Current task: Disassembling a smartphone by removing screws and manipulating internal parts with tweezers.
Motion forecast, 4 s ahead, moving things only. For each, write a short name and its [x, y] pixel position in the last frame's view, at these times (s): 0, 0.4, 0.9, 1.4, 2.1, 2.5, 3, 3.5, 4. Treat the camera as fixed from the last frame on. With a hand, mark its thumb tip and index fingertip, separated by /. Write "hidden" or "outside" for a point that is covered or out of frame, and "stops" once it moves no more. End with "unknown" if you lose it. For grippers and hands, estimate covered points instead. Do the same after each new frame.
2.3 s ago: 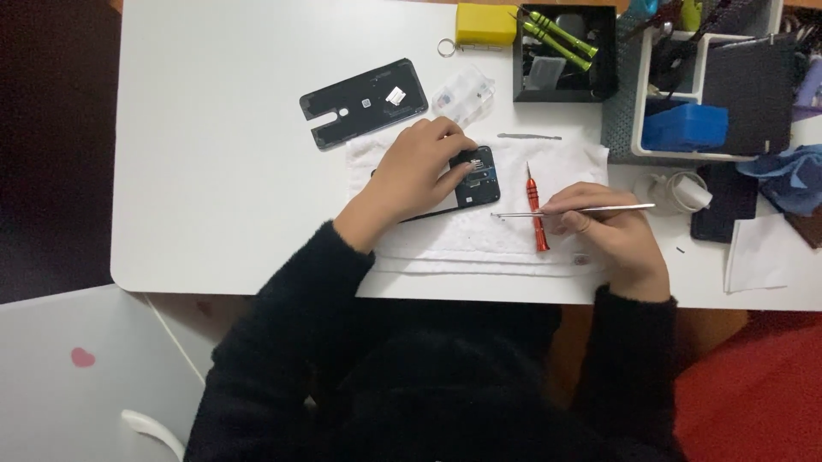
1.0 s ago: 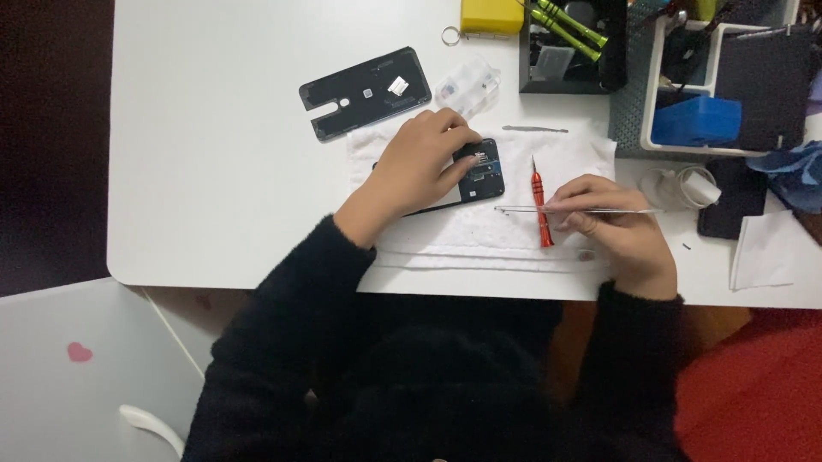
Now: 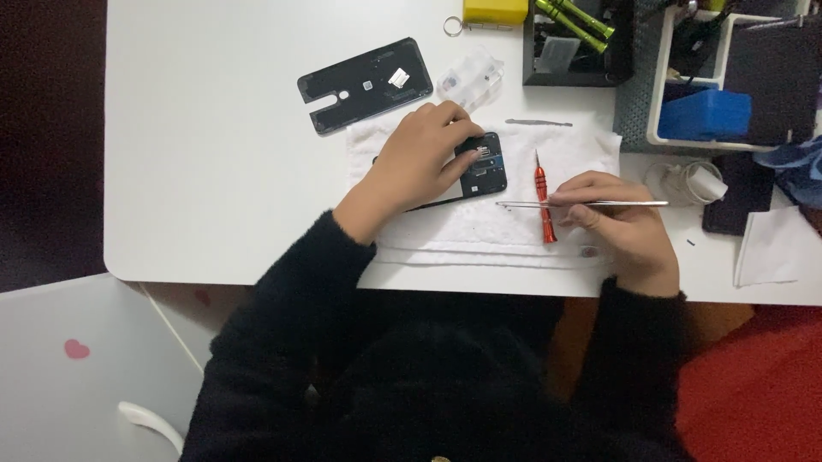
long metal tweezers: [583, 203] [589, 202] [599, 201] [598, 201] [594, 200] [594, 200] [580, 195] [563, 195] [559, 195]
left hand: [474, 153]/[478, 134] [475, 149]/[484, 130] [513, 189]/[522, 186] [507, 193]/[517, 186] [496, 175]/[511, 155] [498, 172]/[512, 154] [470, 125]/[474, 97] [466, 152]/[472, 133] [473, 154]/[474, 132]
right hand: [565, 208]/[558, 198] [568, 202]/[560, 192] [585, 203]/[573, 195] [583, 203]/[571, 193] [581, 197]/[553, 186] [583, 199]/[555, 190] [564, 187]/[549, 179] [543, 190]/[529, 183] [536, 191]/[527, 184]

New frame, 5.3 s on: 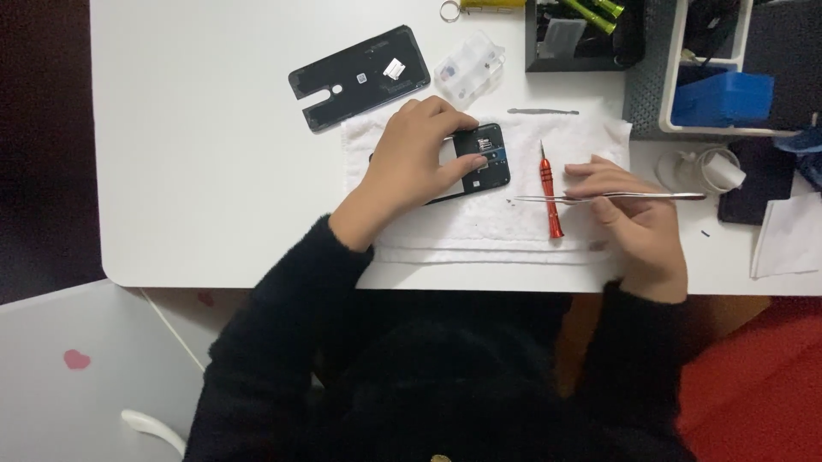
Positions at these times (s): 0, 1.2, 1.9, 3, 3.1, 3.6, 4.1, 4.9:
long metal tweezers: [609, 196] [601, 198] [591, 193] [574, 195] stops
left hand: [482, 159]/[477, 127] [482, 156]/[477, 126] [481, 152]/[476, 125] [481, 156]/[476, 126] [480, 157]/[475, 126] [490, 177]/[479, 125] [489, 173]/[478, 124] [488, 169]/[477, 124]
right hand: [588, 198]/[570, 195] [578, 203]/[560, 194] [570, 191]/[551, 187] [547, 193]/[535, 188] stops

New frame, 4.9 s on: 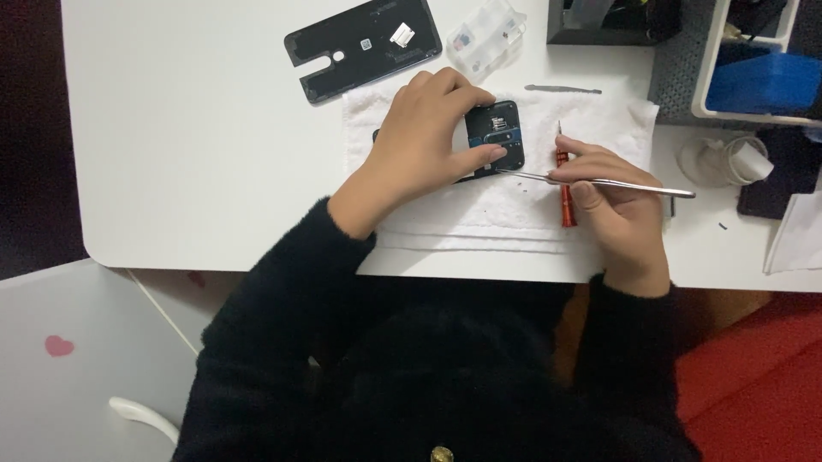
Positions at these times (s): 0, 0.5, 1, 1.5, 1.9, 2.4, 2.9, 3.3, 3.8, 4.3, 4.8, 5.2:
long metal tweezers: [600, 184] [594, 168] [595, 166] [599, 167] [593, 182] [595, 180] [597, 181] [593, 174] [594, 175] [597, 176] stops
left hand: [502, 152]/[493, 101] [500, 146]/[492, 102] [500, 144]/[494, 102] [496, 151]/[493, 101] [474, 188]/[502, 101] [477, 191]/[497, 101] [476, 191]/[498, 99] [475, 196]/[499, 103] [476, 195]/[499, 104] [476, 194]/[500, 102] [475, 192]/[493, 164] [482, 195]/[497, 166]
right hand: [571, 179]/[554, 175] [573, 158]/[554, 174] [575, 158]/[557, 166] [581, 159]/[560, 171] [574, 183]/[556, 179] [570, 182]/[554, 176] [571, 181]/[554, 179] [569, 172]/[554, 169] [568, 173]/[555, 172] [568, 174]/[556, 169] [572, 169]/[557, 170] [573, 168]/[556, 168]

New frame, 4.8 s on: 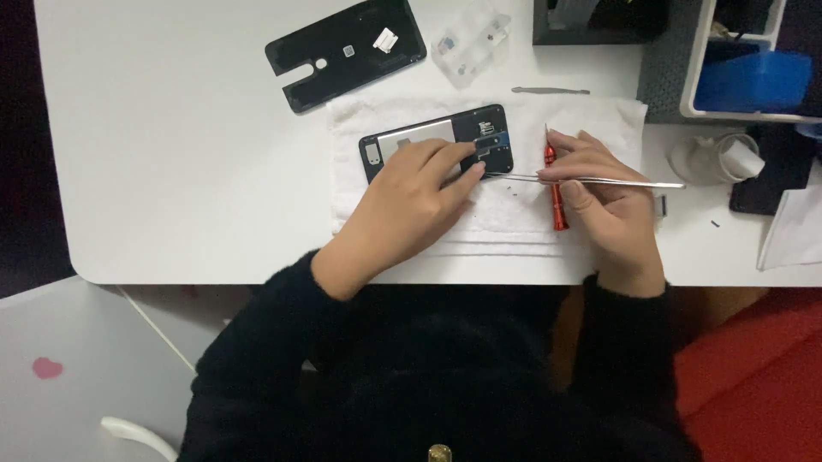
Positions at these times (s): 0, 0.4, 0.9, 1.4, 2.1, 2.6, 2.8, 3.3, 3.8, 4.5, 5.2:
long metal tweezers: [587, 181] [589, 180] [612, 174] [613, 174] [615, 185] [615, 183] [615, 186] [603, 187] [603, 180] [560, 181] [555, 187]
tiny screw: hidden hidden hidden hidden [504, 189] [504, 189] [504, 189] [502, 190] [498, 175] [463, 173] hidden
left hand: [463, 197]/[479, 169] [469, 201]/[484, 171] [474, 201]/[485, 171] [471, 199]/[484, 168] [457, 183]/[447, 138] [458, 182]/[446, 134] [458, 183]/[446, 133] [457, 183]/[447, 135] [454, 187]/[447, 137] [446, 189]/[455, 166] [442, 186]/[453, 168]
right hand: [559, 173]/[544, 173] [560, 172]/[543, 172] [589, 167]/[571, 168] [591, 165]/[571, 166] [591, 187]/[571, 186] [592, 186]/[571, 183] [587, 188]/[569, 183] [579, 188]/[561, 185] [578, 174]/[559, 177] [534, 177]/[517, 176] [530, 184]/[514, 180]

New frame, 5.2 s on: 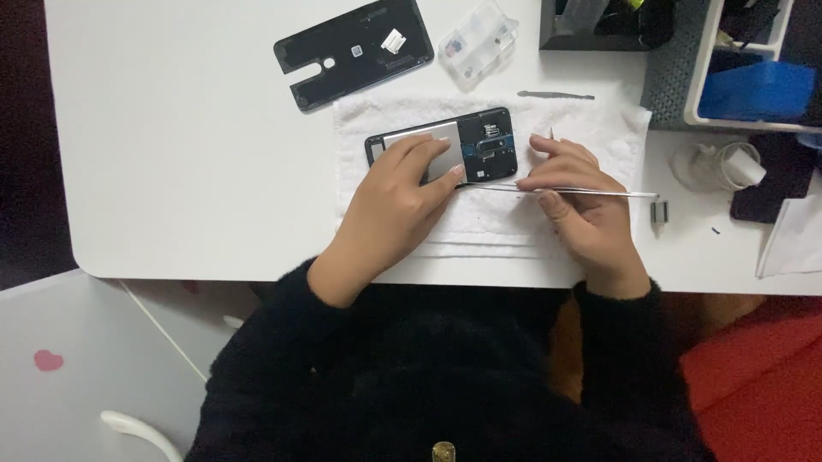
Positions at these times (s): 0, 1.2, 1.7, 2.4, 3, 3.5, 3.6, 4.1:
long metal tweezers: [561, 190] [573, 184] [571, 173] [570, 174] [576, 173] [577, 183] stops
right hand: [537, 186]/[520, 182] [554, 175]/[535, 179] [553, 163]/[533, 178] [550, 162]/[531, 175] [557, 161]/[537, 174] [553, 174]/[541, 186] [550, 174]/[538, 186] [544, 175]/[533, 185]

